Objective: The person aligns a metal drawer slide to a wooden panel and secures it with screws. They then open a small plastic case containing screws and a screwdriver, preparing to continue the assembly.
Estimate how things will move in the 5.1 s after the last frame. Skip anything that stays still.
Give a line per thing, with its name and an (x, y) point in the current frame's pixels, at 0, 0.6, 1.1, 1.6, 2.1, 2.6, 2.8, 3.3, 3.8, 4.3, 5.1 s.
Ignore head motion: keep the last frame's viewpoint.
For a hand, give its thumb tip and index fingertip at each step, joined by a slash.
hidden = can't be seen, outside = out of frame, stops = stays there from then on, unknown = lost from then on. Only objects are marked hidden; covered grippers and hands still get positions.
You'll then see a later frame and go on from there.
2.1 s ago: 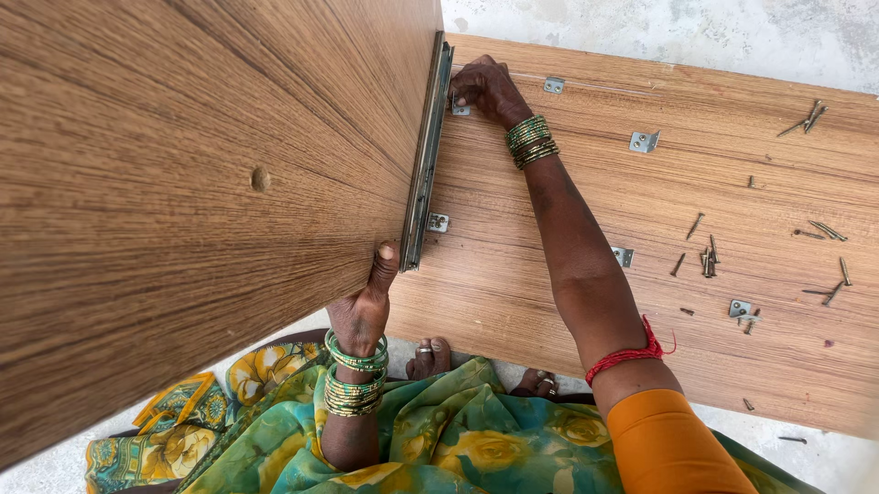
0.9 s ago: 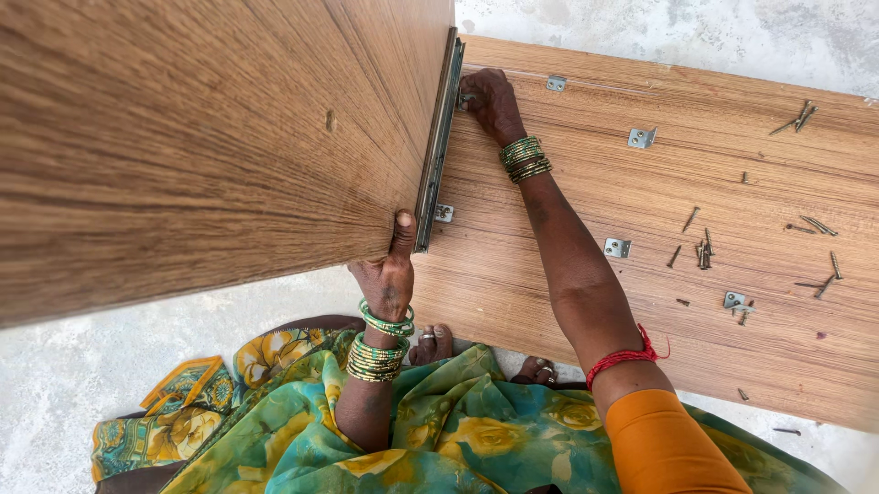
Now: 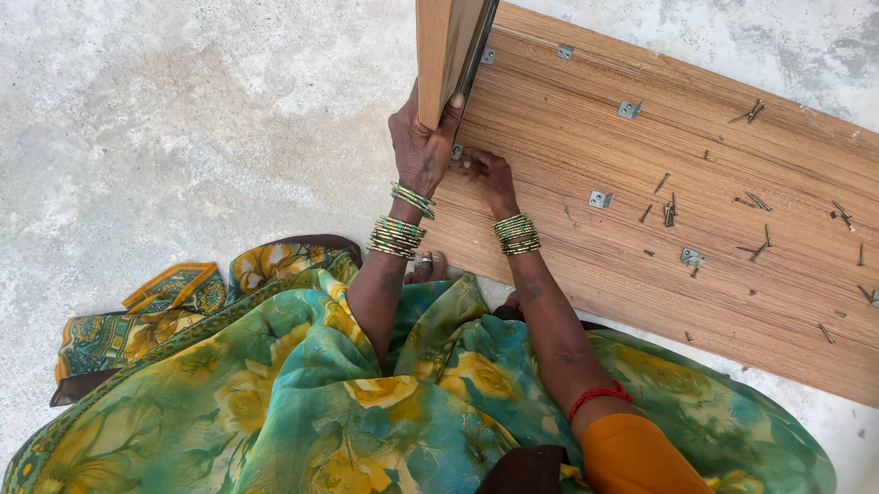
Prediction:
wooden panel with metal drawer slides: (450, 48) (449, 58) (470, 61) (466, 58) (445, 60) (438, 62) stops
left hand: (464, 94)/(441, 73) (463, 100)/(440, 73) (478, 109)/(449, 61) (472, 103)/(445, 63) (457, 99)/(448, 101) (453, 97)/(443, 107) (448, 98)/(438, 115) stops
right hand: (471, 164)/(465, 156) (453, 155)/(457, 154) (456, 148)/(455, 152) (444, 155)/(448, 152) (479, 146)/(462, 146) (477, 141)/(460, 146) (476, 144)/(470, 149) (480, 139)/(467, 147) (466, 145)/(460, 146) (469, 144)/(463, 146) (459, 150)/(459, 147)

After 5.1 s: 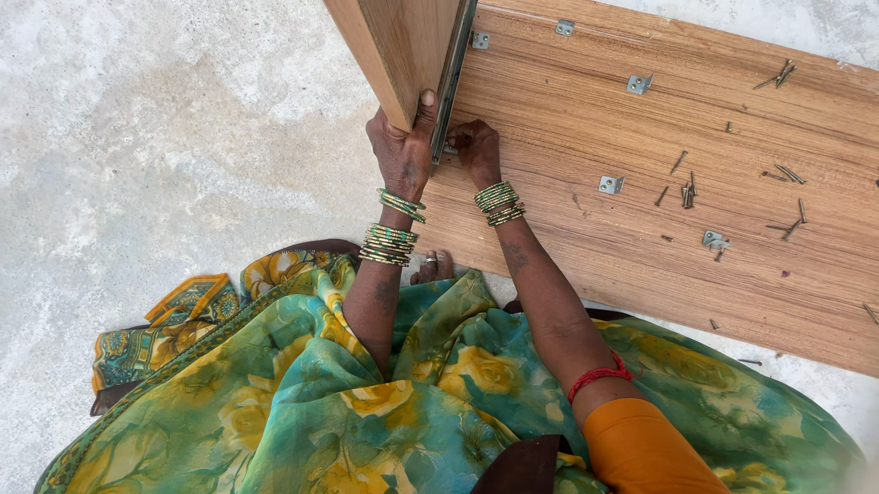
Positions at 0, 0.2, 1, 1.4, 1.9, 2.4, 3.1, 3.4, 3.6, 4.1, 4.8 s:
wooden panel with metal drawer slides: (407, 49) (403, 48) (413, 52) (399, 53) (439, 45) (427, 52) (523, 18) outside outside outside outside
left hand: (432, 92)/(424, 108) (430, 92)/(423, 107) (437, 97)/(427, 109) (431, 95)/(421, 112) (450, 96)/(420, 56) (441, 103)/(407, 62) (469, 176)/(440, 97) (446, 186)/(411, 124) (434, 165)/(405, 127) (429, 140)/(422, 122) (428, 128)/(424, 117)
right hand: (454, 138)/(454, 136) (456, 133)/(459, 132) (459, 120)/(461, 122) (455, 135)/(454, 134) (472, 115)/(464, 126) (475, 144)/(497, 42) (505, 47)/(622, 10) (544, 72)/(676, 20) (560, 72)/(695, 21) (570, 69)/(717, 22) (554, 68)/(692, 24)

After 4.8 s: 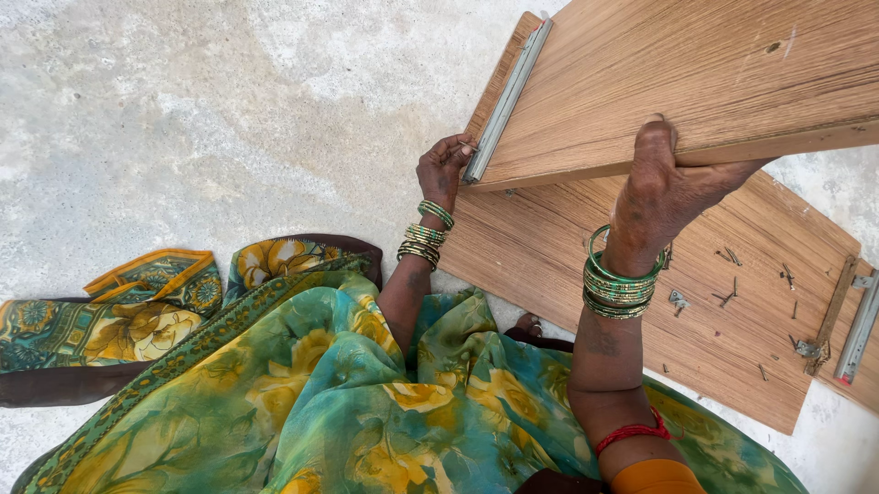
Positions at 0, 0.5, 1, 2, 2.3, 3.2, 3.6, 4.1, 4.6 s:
wooden panel with metal drawer slides: (666, 82) (644, 61) (657, 69) (652, 67) (642, 61) (652, 60) (630, 58) (590, 69) (578, 85)
left hand: (469, 147)/(467, 136) (465, 134)/(464, 124) (459, 138)/(458, 127) (442, 138)/(450, 140) (453, 145)/(457, 139) (460, 146)/(460, 144) (461, 151)/(460, 141) (525, 185)/(520, 107) (525, 167)/(505, 135)
right hand: (658, 139)/(782, 144) (613, 100)/(732, 91) (625, 114)/(745, 114) (618, 104)/(736, 107) (612, 104)/(729, 104) (612, 100)/(726, 103) (605, 94)/(720, 84) (566, 82)/(690, 61) (533, 143)/(654, 109)

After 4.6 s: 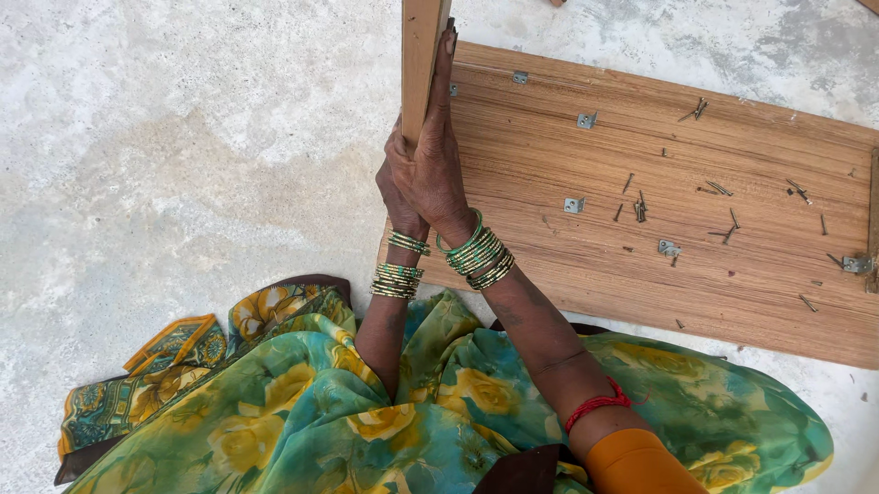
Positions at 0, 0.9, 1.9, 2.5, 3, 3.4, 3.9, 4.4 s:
wooden panel with metal drawer slides: (423, 62) (415, 64) (392, 59) (386, 56) (375, 58) (379, 60) (373, 58) (365, 68)
left hand: (431, 148)/(405, 127) (426, 121)/(393, 96) (415, 112)/(382, 98) (418, 116)/(387, 106) (407, 113)/(368, 101) (409, 111)/(377, 101) (412, 110)/(371, 97) (416, 113)/(402, 134)
right hand: (395, 124)/(449, 57) (441, 136)/(436, 92) (432, 161)/(427, 157) (429, 151)/(426, 150) (429, 166)/(426, 158) stops

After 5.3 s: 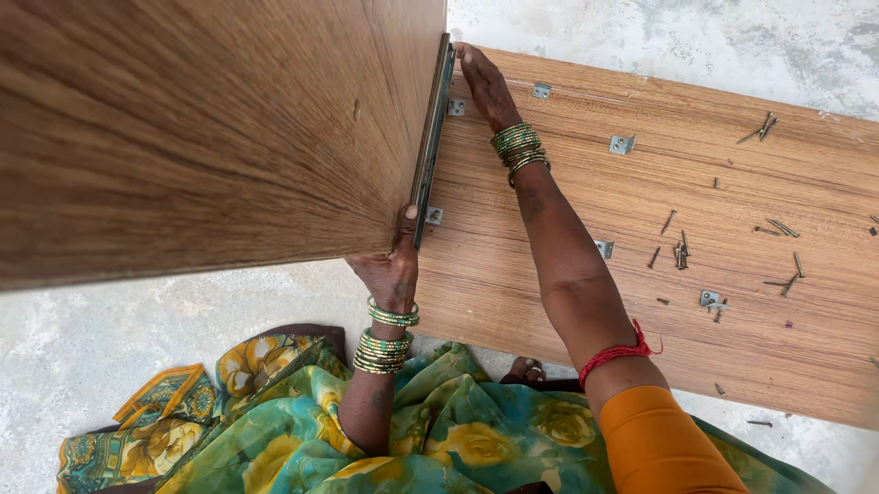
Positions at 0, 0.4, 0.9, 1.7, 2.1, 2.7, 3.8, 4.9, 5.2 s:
wooden panel with metal drawer slides: (240, 137) (236, 150) (241, 152) (253, 151) (250, 151) (248, 168) (243, 142) (241, 148) (237, 148)
left hand: (415, 212)/(392, 208) (399, 219)/(389, 216) (389, 211)/(381, 211) (393, 209)/(382, 207) (402, 217)/(391, 214) (408, 224)/(399, 219) (393, 213)/(371, 208) (395, 214)/(378, 211) (394, 215)/(384, 212)
right hand: (467, 57)/(457, 48) (451, 36)/(439, 49) (437, 63)/(443, 24) (454, 70)/(448, 57) (458, 107)/(460, 102) (456, 101)/(455, 100) (454, 103)/(458, 91) (449, 106)/(441, 98) (438, 113)/(430, 107)

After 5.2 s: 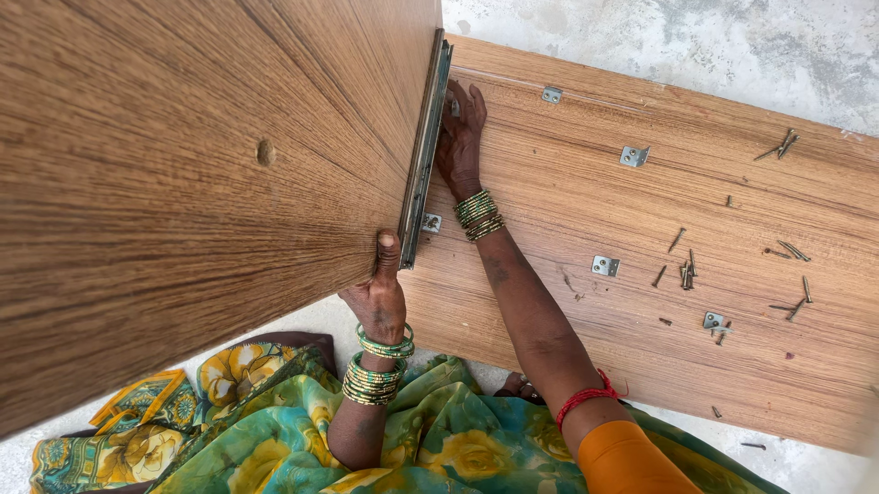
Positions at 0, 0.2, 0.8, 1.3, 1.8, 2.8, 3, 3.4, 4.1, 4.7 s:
wooden panel with metal drawer slides: (220, 165) (220, 180) (211, 142) (214, 147) (217, 152) (222, 153) (223, 158) (237, 171) (229, 150) (238, 164)
left hand: (391, 240)/(380, 232) (397, 242)/(387, 237) (369, 238)/(341, 224) (369, 243)/(326, 224) (374, 245)/(354, 230) (372, 248)/(353, 236) (380, 252)/(359, 238) (402, 253)/(389, 242) (382, 245)/(368, 235) (403, 246)/(388, 235)
right hand: (441, 117)/(432, 109) (442, 115)/(430, 105) (474, 121)/(476, 102) (467, 116)/(469, 111) (465, 112)/(467, 108) (466, 107)/(471, 101) (465, 107)/(472, 103) (465, 108)/(475, 106) (471, 114)/(477, 105) (472, 115)/(479, 105)

